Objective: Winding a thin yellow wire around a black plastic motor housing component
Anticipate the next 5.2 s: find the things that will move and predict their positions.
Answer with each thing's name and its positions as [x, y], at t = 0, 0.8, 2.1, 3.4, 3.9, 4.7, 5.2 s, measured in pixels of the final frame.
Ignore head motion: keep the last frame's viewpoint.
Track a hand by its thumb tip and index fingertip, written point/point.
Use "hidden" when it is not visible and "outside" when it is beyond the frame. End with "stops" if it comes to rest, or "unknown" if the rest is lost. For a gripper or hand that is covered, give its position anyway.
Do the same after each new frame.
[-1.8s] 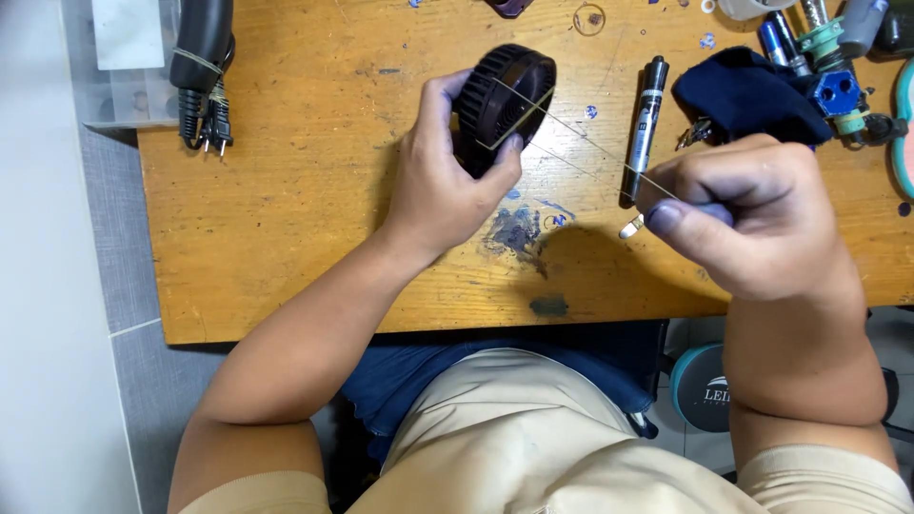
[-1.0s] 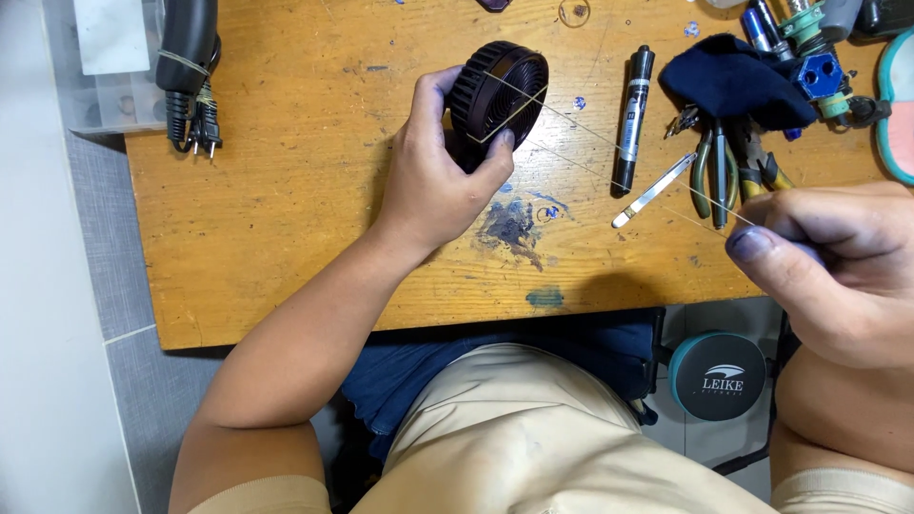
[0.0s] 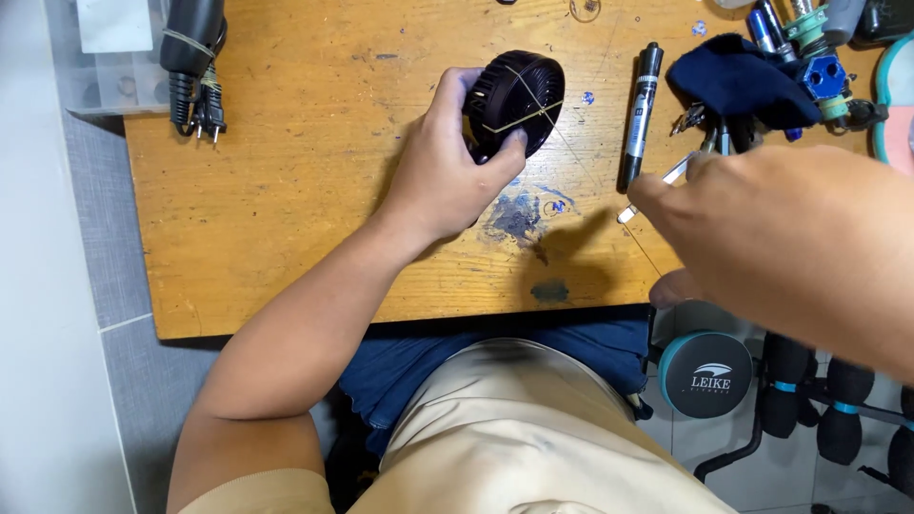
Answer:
dark purple handheld fan: [514, 106] [526, 146] [521, 150] [527, 184] [562, 197] [582, 216] [583, 221]
thin yellow rubber band: [578, 164] [586, 140] [563, 105] [538, 164] [565, 183] [586, 181] [584, 195]
left hand: [522, 137]/[495, 89] [531, 149]/[521, 130] [516, 138]/[533, 107] [548, 225]/[556, 161] [536, 265]/[566, 134] [560, 234]/[567, 181] [551, 202]/[576, 163]
right hand: [660, 302]/[655, 188] [657, 173]/[628, 198] [549, 204]/[527, 117] [569, 163]/[530, 125] [592, 171]/[611, 121] [590, 181]/[581, 160] [586, 186]/[584, 169]

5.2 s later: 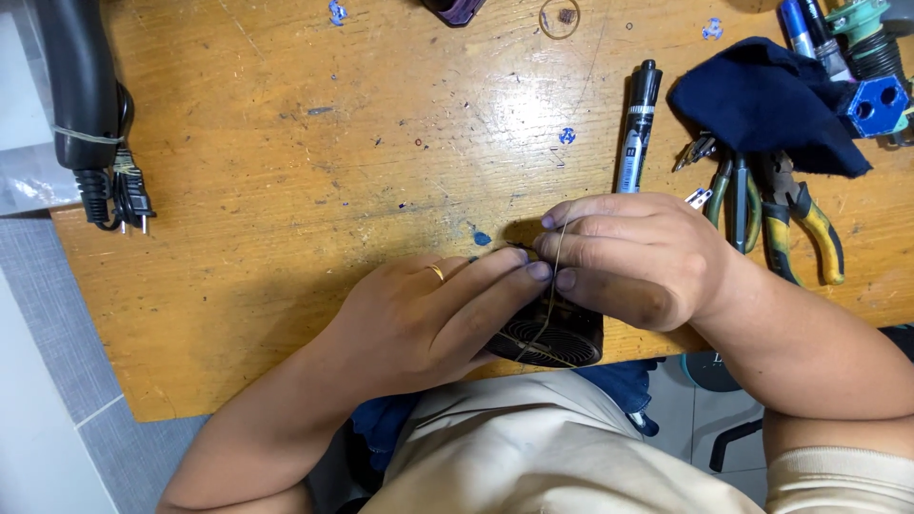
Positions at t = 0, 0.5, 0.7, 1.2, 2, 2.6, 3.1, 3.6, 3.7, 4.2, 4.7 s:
dark purple handheld fan: [548, 328] [548, 318] [542, 305] [535, 302] [482, 217] [467, 204] [472, 204] [483, 197] [486, 192] [497, 191] [502, 189]
thin yellow rubber band: [553, 286] [547, 284] [538, 279] [525, 287] [455, 218] [505, 273] [438, 208] [471, 200] [478, 192] [490, 192] [492, 188]
left hand: [509, 310]/[535, 269] [520, 328]/[533, 261] [526, 329]/[537, 246] [518, 307]/[526, 240] [486, 297]/[483, 154] [455, 271]/[470, 159] [468, 274]/[466, 154] [506, 262]/[440, 135] [490, 251]/[437, 132] [485, 240]/[443, 115] [487, 227]/[447, 115]
right hand: [555, 275]/[553, 252] [581, 269]/[560, 255] [560, 272]/[558, 238] [563, 257]/[566, 237] [559, 264]/[577, 236] [559, 325]/[564, 307] [540, 284]/[562, 285] [547, 233]/[554, 142] [554, 220]/[555, 128] [557, 203]/[548, 111] [544, 203]/[542, 115]

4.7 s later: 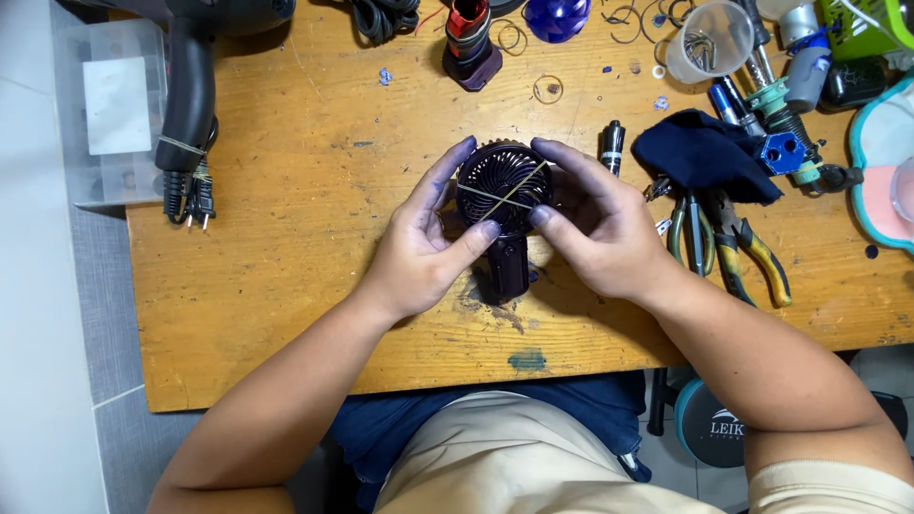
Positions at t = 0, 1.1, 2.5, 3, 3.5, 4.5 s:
dark purple handheld fan: [504, 200] [501, 218] [500, 211] [495, 212] [493, 218] [502, 220]
thin yellow rubber band: [497, 198] [497, 215] [502, 208] [495, 210] stops
left hand: [492, 228]/[465, 143] [486, 222]/[466, 172] [453, 196]/[463, 158] [456, 195]/[462, 162] [464, 200]/[462, 172] [459, 196]/[474, 171]
right hand: [538, 212]/[536, 146] [540, 217]/[530, 161] [548, 219]/[536, 151] [538, 216]/[528, 157] [524, 227]/[525, 166] [539, 214]/[539, 168]

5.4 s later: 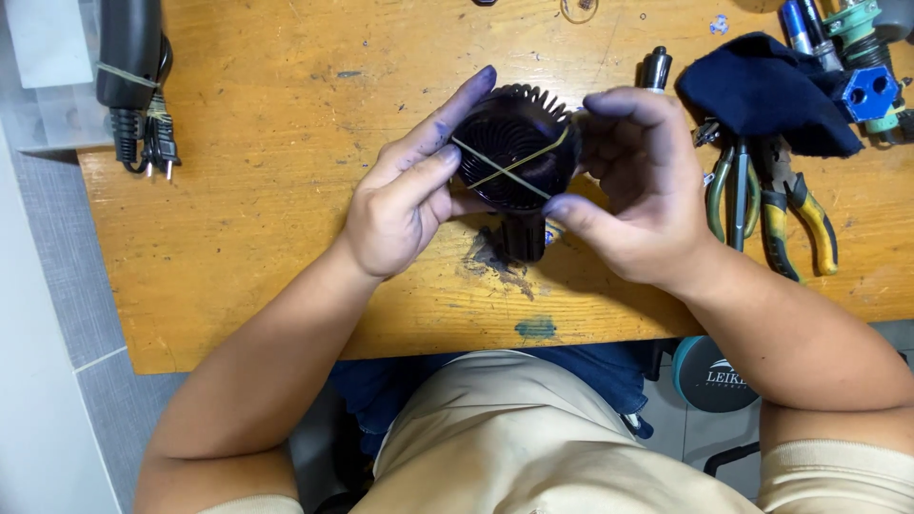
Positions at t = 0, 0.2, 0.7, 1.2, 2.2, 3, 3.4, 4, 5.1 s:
dark purple handheld fan: [517, 157] [516, 163] [516, 158] [534, 175] [512, 175] [517, 179] [531, 169] [527, 142] [524, 141]
thin yellow rubber band: [501, 170] [495, 180] [504, 168] [534, 189] [496, 206] [512, 215] [515, 207] [529, 132] [542, 112]
left hand: [455, 151]/[481, 80] [459, 157]/[483, 89] [455, 150]/[468, 70] [484, 190]/[501, 110] [449, 177]/[492, 113] [458, 192]/[499, 130] [466, 214]/[506, 114] [500, 190]/[464, 63] [507, 197]/[465, 76]
right hand: [557, 208]/[596, 109] [543, 235]/[594, 144] [563, 202]/[584, 132] [586, 174]/[592, 118] [563, 225]/[587, 147] [571, 225]/[601, 151] [586, 197]/[606, 126] [598, 166]/[598, 77] [584, 154]/[556, 84]

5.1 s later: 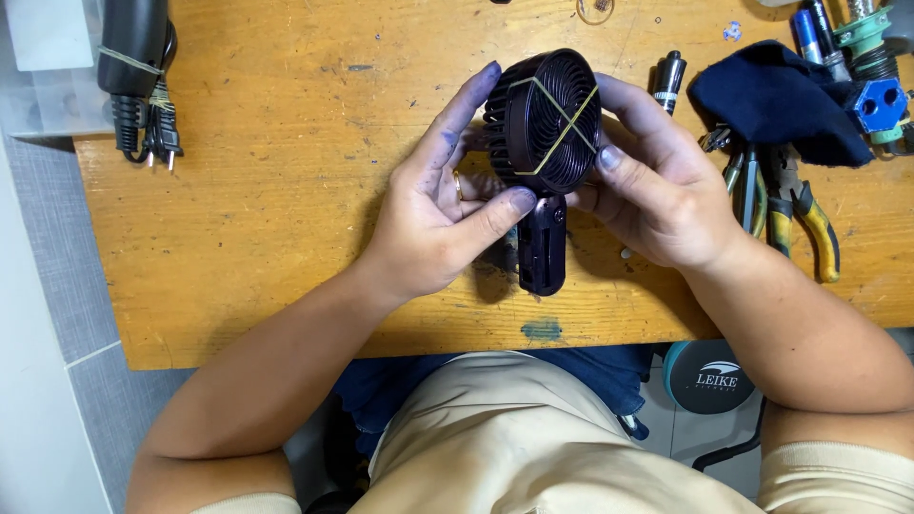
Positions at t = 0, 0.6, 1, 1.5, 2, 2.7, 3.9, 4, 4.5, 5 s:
dark purple handheld fan: [543, 143] [539, 145] [540, 126] [554, 119] [551, 120] [558, 119] [533, 121] [535, 122] [534, 130] [526, 134]
thin yellow rubber band: [563, 114] [520, 140] [531, 128] [569, 116] [565, 113] [588, 102] [527, 104] [526, 107] [522, 118] [515, 124]
left hand: [525, 199]/[486, 74] [507, 198]/[500, 98] [516, 195]/[477, 102] [520, 193]/[477, 133] [522, 193]/[481, 133] [531, 225]/[485, 126] [508, 182]/[487, 92] [512, 187]/[501, 95] [518, 195]/[493, 112] [530, 202]/[495, 115]
right hand: [603, 158]/[575, 86] [569, 210]/[628, 124] [581, 191]/[630, 120] [603, 156]/[630, 95] [602, 156]/[637, 97] [610, 134]/[615, 87] [586, 165]/[611, 88] [574, 177]/[613, 98] [567, 169]/[587, 145] [570, 164]/[578, 159]

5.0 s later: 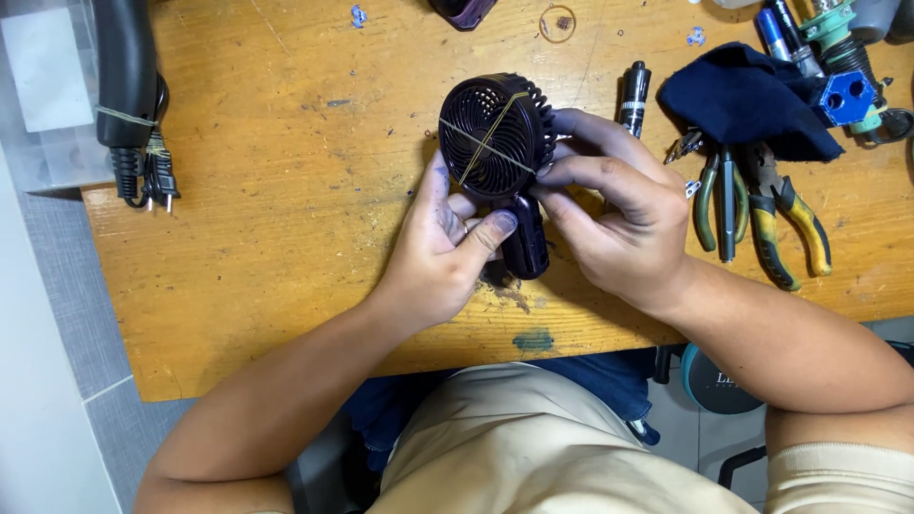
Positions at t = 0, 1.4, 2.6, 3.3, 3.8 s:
thin yellow rubber band: [486, 146] [489, 144] [498, 151] [501, 141] [507, 158]
left hand: [509, 218]/[471, 137] [514, 219]/[468, 130] [513, 221]/[436, 116] [473, 177]/[442, 105] [488, 206]/[449, 122]
right hand: [539, 181]/[545, 176] [540, 181]/[553, 173] [564, 186]/[595, 136] [557, 170]/[571, 100] [561, 175]/[578, 107]

